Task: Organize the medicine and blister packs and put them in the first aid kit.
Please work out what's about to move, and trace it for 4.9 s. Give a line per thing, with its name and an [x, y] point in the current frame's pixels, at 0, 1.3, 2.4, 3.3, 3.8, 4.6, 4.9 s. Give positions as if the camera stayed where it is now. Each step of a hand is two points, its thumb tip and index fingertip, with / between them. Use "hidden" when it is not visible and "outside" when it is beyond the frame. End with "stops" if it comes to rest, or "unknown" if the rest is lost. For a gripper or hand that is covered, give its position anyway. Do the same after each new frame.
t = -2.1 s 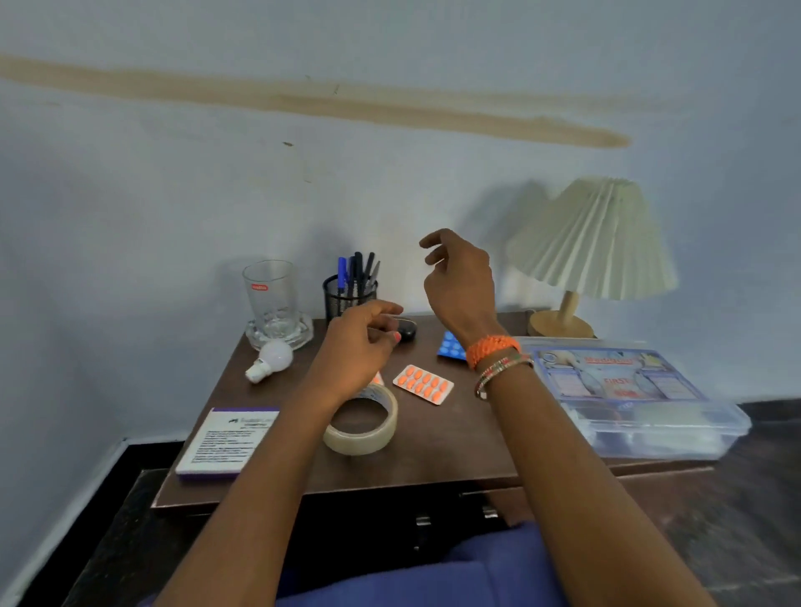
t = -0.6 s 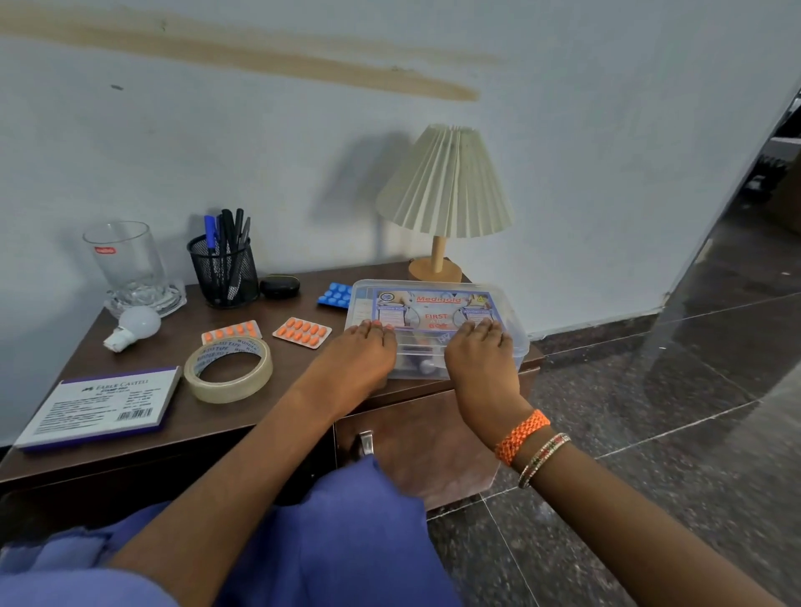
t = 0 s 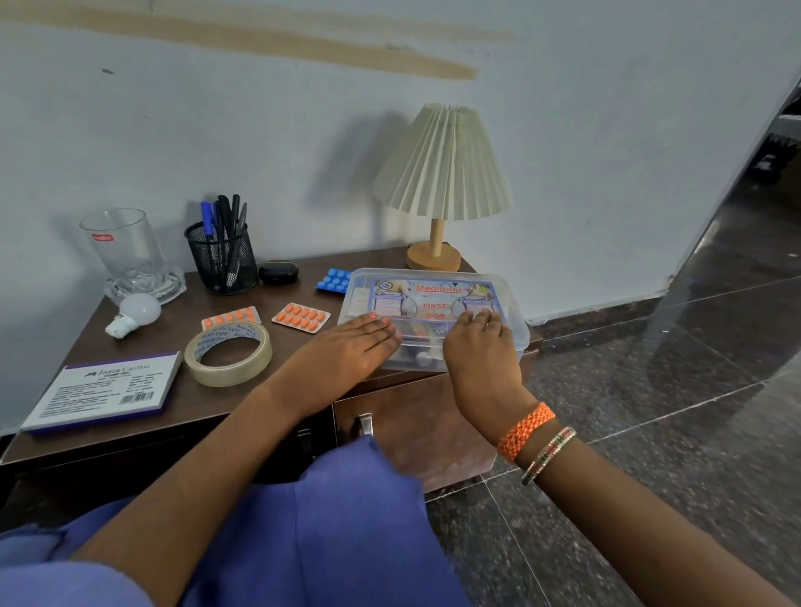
clear plastic first aid kit box: [433, 317] [429, 328] [408, 329] [420, 335] stops
blue blister pack: [334, 282] [334, 282] [334, 282] [332, 285] [317, 281] [383, 302] [442, 318]
left hand: [369, 355]/[390, 341] [364, 327]/[364, 333] [311, 286]/[322, 275] [248, 283]/[268, 274] [251, 280]/[268, 271] [361, 308]/[353, 310] [386, 323]/[375, 324]
right hand: [473, 350]/[476, 304] [500, 182]/[486, 171] [406, 184]/[386, 160] [324, 289]/[334, 274] [313, 281]/[313, 253] [397, 279]/[378, 271] [456, 291]/[438, 285]

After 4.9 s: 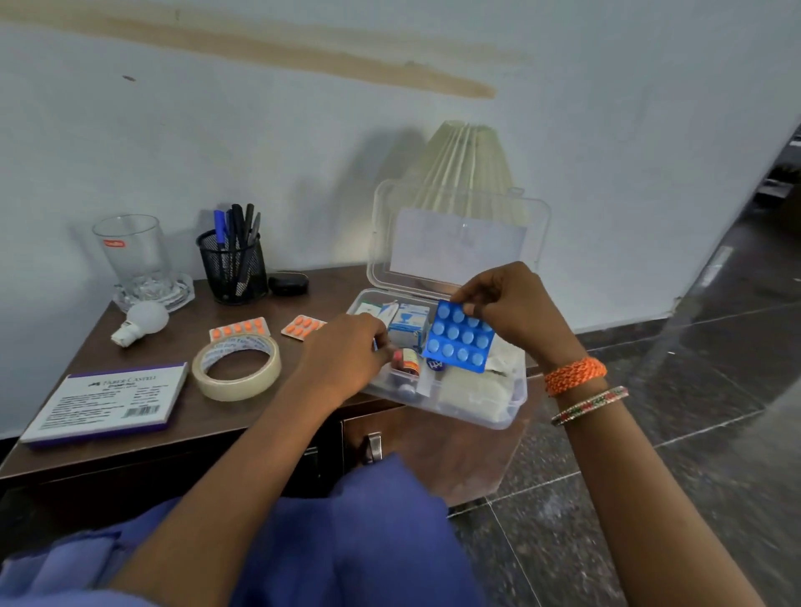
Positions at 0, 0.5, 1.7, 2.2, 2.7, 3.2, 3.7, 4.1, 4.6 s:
blue blister pack: [459, 337] [476, 381] [464, 376] stops
orange pill blister pack: [303, 328] [303, 328] [303, 328] [299, 336] [274, 286] [223, 256] [270, 262] [404, 285] [475, 373]
left hand: [401, 340]/[389, 341] [393, 330]/[384, 336] [213, 273]/[216, 289] [201, 302]/[210, 309] [236, 282]/[220, 295] [208, 253]/[210, 257] [264, 249]/[269, 245] [353, 291]/[357, 288] [410, 315]/[412, 320]
right hand: [474, 309]/[455, 303] [490, 345]/[471, 346] [311, 271]/[304, 261] [285, 331]/[295, 310] [267, 264]/[272, 263] [257, 237]/[252, 232] [280, 254]/[272, 247] [409, 275]/[402, 264] [465, 347]/[470, 354]

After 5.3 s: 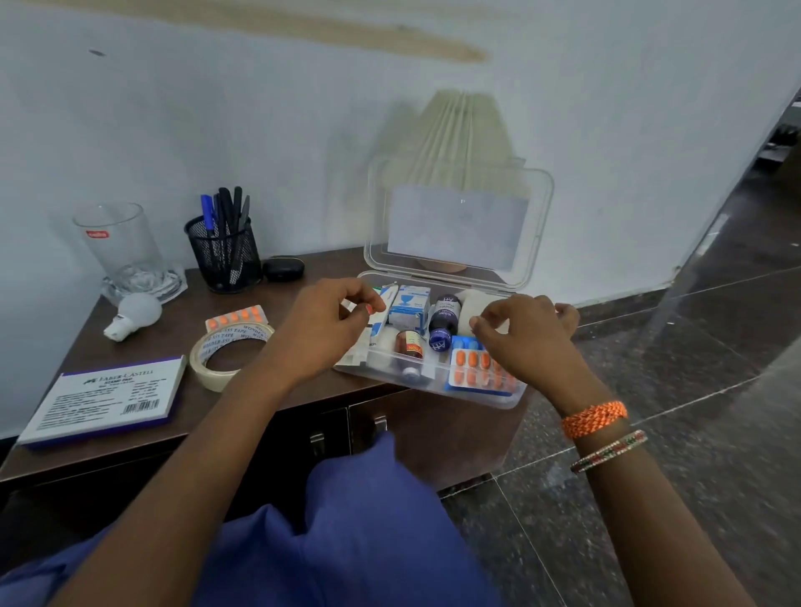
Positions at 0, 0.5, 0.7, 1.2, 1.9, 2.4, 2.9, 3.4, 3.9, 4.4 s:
orange pill blister pack: [237, 318] [237, 318] [237, 318] [233, 318] [275, 253] [443, 292] [485, 339] [485, 356] stops
left hand: [365, 304]/[387, 309] [272, 297]/[293, 293] [187, 310]/[209, 304] [161, 315]/[179, 304] [265, 265]/[262, 260] [433, 326]/[430, 329] [429, 315]/[436, 317] [432, 318]/[435, 317] [406, 308]/[414, 311] [404, 290]/[415, 246]
right hand: [477, 310]/[481, 323] [379, 267]/[375, 275] [275, 270]/[265, 273] [249, 314]/[242, 303] [280, 230]/[306, 201] [451, 288]/[464, 257] [476, 318]/[468, 315] [489, 318]/[475, 322] [520, 234]/[531, 232] [531, 265]/[526, 264]

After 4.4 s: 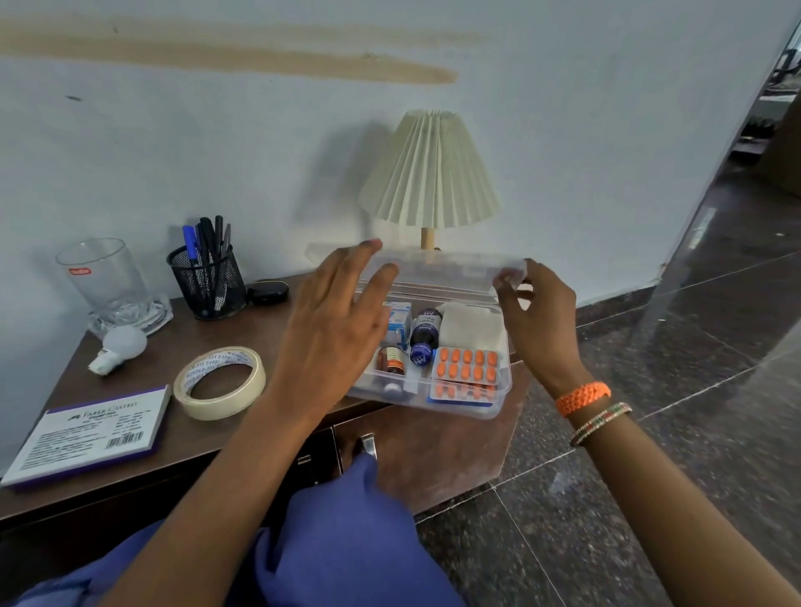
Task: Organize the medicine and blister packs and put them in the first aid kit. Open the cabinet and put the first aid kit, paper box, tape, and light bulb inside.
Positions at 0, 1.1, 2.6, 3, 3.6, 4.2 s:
clear plastic first aid kit box: [423, 344] [421, 327] [417, 317] stops
brown wooden cabinet door: [428, 453] [428, 453] [455, 437] [456, 438] [461, 451] [458, 473]
left hand: [377, 309]/[384, 266] [383, 343]/[375, 334] [350, 408]/[359, 389] [346, 421]/[352, 400] [376, 445]/[366, 432] [374, 456]/[381, 479]
right hand: [502, 276]/[497, 275] [455, 355]/[446, 306] [359, 432]/[376, 435] [382, 430]/[378, 437] [422, 435]/[391, 472] [423, 425]/[495, 413]

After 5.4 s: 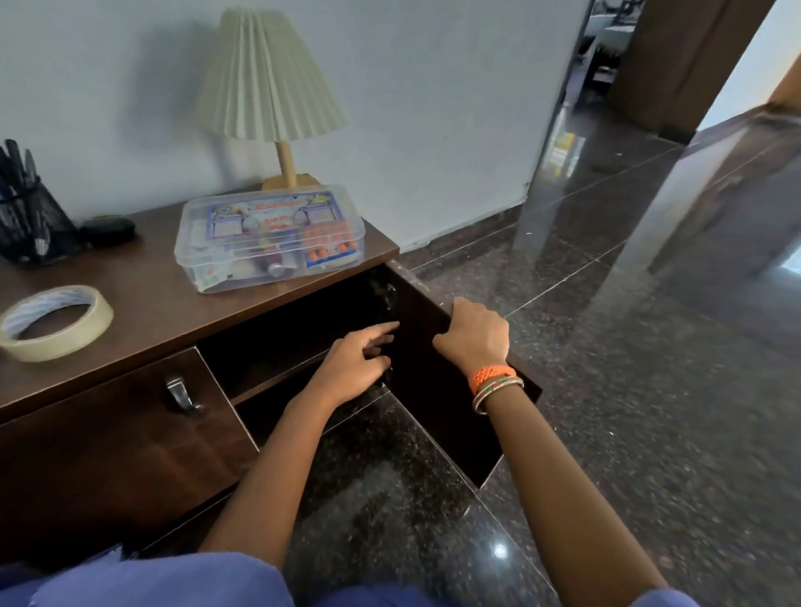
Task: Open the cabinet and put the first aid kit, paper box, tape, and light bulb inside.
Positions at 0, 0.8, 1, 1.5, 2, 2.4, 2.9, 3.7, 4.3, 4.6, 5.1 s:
clear plastic first aid kit box: [270, 235] [270, 235] [270, 235] [270, 235] [270, 235] [270, 235] [270, 235] [270, 235] [276, 232] [277, 234] [301, 287]
brown wooden cabinet door: [451, 382] [442, 364] stops
brown wooden cabinet door: [119, 463] [119, 463] [97, 474] [115, 524] outside outside outside outside stops
left hand: [387, 358]/[398, 318] [171, 374]/[190, 364] [86, 411]/[90, 406] [47, 464]/outside outside outside outside [70, 307]/[19, 299] [199, 252]/[155, 247] [192, 259]/[187, 254] [183, 299]/[191, 321]
right hand: [444, 330]/[455, 321] [208, 365]/[216, 355] [168, 373]/[178, 369] [148, 469]/[160, 492] outside outside outside [117, 265]/[107, 229] [330, 213]/[349, 209] [343, 214]/[343, 213] [378, 271]/[376, 278]

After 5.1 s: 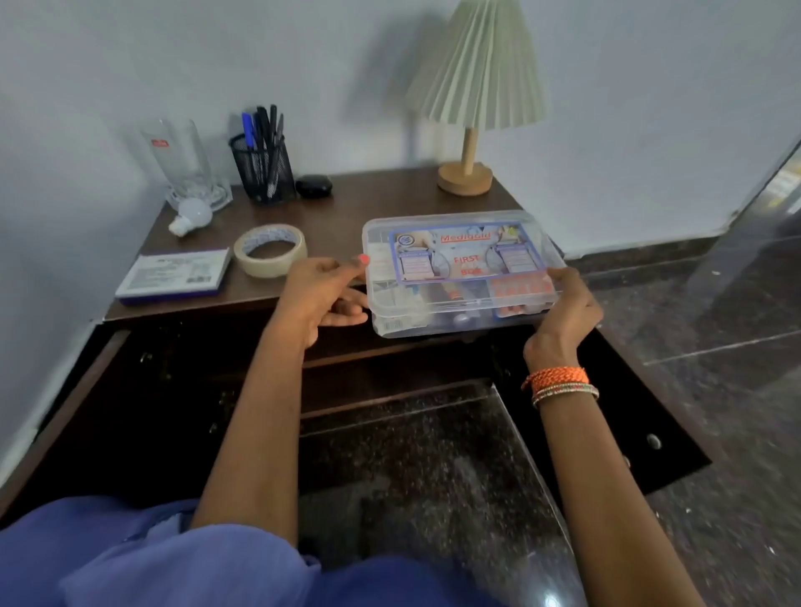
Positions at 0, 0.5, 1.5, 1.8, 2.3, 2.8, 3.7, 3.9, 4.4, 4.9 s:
clear plastic first aid kit box: [463, 270] [453, 378] [428, 315] [431, 309] [428, 305] [391, 309] stops
white and purple paper box: [174, 274] [174, 274] [174, 274] [174, 274] [174, 274] [174, 274] [169, 277] [176, 283] [190, 323] [317, 346]
left hand: [368, 256]/[366, 276] [380, 394]/[373, 399] [369, 360]/[363, 327] [359, 377]/[356, 339] [368, 367]/[364, 330] [306, 290]/[320, 311] [123, 344]/[131, 329] [129, 345]/[145, 328] [130, 337]/[175, 324] [273, 362]/[278, 362]
right hand: [545, 273]/[543, 280] [526, 373]/[528, 380] [412, 352]/[408, 324] [438, 345]/[413, 322] [437, 329]/[414, 312] [362, 324]/[349, 300] [141, 301]/[183, 274] [150, 308]/[185, 272] [192, 349]/[179, 297] [339, 365]/[318, 343]

